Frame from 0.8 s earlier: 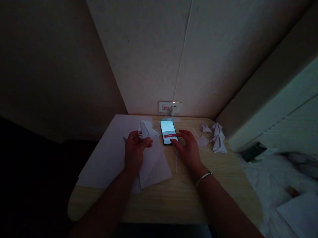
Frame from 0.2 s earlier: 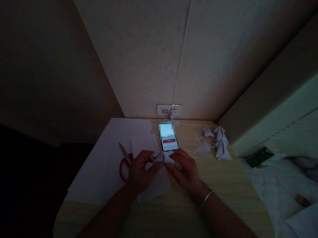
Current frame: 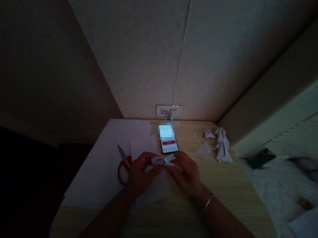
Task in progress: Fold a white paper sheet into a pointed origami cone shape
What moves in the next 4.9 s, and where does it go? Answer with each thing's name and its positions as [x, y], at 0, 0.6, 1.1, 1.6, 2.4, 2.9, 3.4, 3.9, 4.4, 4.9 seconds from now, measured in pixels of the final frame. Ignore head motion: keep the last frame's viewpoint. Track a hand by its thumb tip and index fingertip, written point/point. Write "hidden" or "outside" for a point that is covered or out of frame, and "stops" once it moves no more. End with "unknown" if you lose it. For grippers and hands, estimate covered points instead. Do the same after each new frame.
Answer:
white origami cone: [163, 161] [164, 168] [163, 168] [164, 171] [166, 175] [166, 173] [164, 173] [163, 156] [164, 159] [191, 130]
left hand: [161, 165]/[158, 159] [162, 166]/[160, 168] [162, 166]/[161, 169] [164, 171]/[162, 170] [162, 172]/[160, 166] [163, 171]/[161, 163] [163, 173]/[162, 168] [162, 164]/[156, 167] [158, 161]/[160, 161] [160, 162]/[161, 151]
right hand: [168, 166]/[166, 167] [168, 169]/[167, 168] [169, 169]/[167, 168] [170, 172]/[168, 171] [172, 174]/[169, 172] [172, 173]/[169, 171] [170, 171]/[168, 167] [166, 164]/[169, 166] [169, 162]/[167, 158] [194, 138]/[194, 134]

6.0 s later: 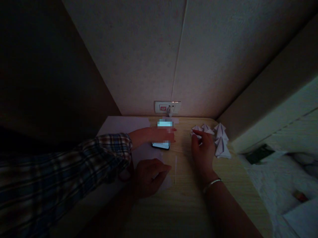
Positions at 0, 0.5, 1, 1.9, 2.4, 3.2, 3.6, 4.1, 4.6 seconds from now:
small white paper sheet: [148, 155] [148, 155] [148, 155] [150, 169] [153, 173] [159, 170] [164, 158] [161, 165] [164, 180]
left hand: [167, 171]/[172, 170] [168, 172]/[173, 171] [168, 173]/[173, 172] [130, 142]/[125, 136] [139, 146]/[131, 136] [151, 148]/[150, 145] [150, 150]/[151, 137] [153, 151]/[150, 142] [159, 159]/[162, 151]
right hand: [196, 136]/[193, 132] [192, 137]/[189, 133] [189, 138]/[184, 135] [172, 151]/[167, 146] [165, 155]/[166, 144] [168, 157]/[166, 156] [177, 149]/[173, 142] [184, 143]/[179, 135] [165, 155]/[164, 149]

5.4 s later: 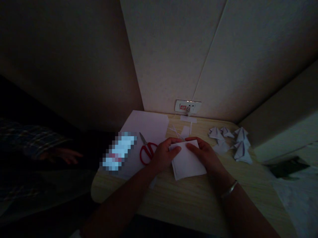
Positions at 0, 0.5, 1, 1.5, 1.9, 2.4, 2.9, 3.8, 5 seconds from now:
small white paper sheet: [188, 159] [186, 157] [183, 156] [183, 156] [183, 156] [181, 155] [182, 155] [183, 154] [186, 176]
left hand: [180, 148]/[180, 142] [181, 147]/[178, 136] [176, 144]/[173, 138] [175, 144]/[175, 140] [174, 142]/[174, 140] [173, 139]/[173, 138] [172, 139]/[172, 138] [173, 138]/[173, 140] [185, 153]/[183, 153]
right hand: [187, 144]/[186, 140] [186, 143]/[188, 142] [186, 145]/[185, 143] [184, 147]/[186, 143] [186, 147]/[185, 143] [189, 141]/[187, 145] [192, 140]/[191, 149] [196, 140]/[193, 144] [185, 152]/[188, 157]

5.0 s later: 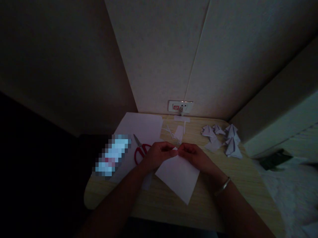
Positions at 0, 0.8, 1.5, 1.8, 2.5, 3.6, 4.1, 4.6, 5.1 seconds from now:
small white paper sheet: [179, 175] [178, 175] [169, 157] [175, 155] [177, 161] [186, 148] [186, 148] [184, 146] [178, 139]
left hand: [177, 152]/[176, 151] [175, 149]/[174, 150] [163, 138]/[161, 141] [165, 140]/[163, 141] [170, 147]/[171, 147] [167, 142]/[165, 141] [175, 148]/[171, 137] [175, 149]/[174, 143] [172, 143]/[170, 138]
right hand: [177, 151]/[181, 156] [177, 152]/[180, 156] [184, 144]/[188, 149] [187, 139]/[189, 145] [182, 143]/[183, 146] [198, 134]/[198, 137] [198, 134]/[199, 137] [198, 133]/[198, 136] [186, 138]/[184, 143]

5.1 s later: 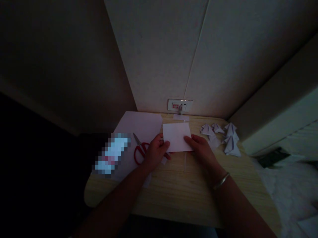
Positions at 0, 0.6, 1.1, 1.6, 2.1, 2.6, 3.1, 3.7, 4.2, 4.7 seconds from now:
small white paper sheet: [177, 137] [179, 134] [178, 135] [177, 134] [178, 131] [178, 142] [178, 139] [180, 143] stops

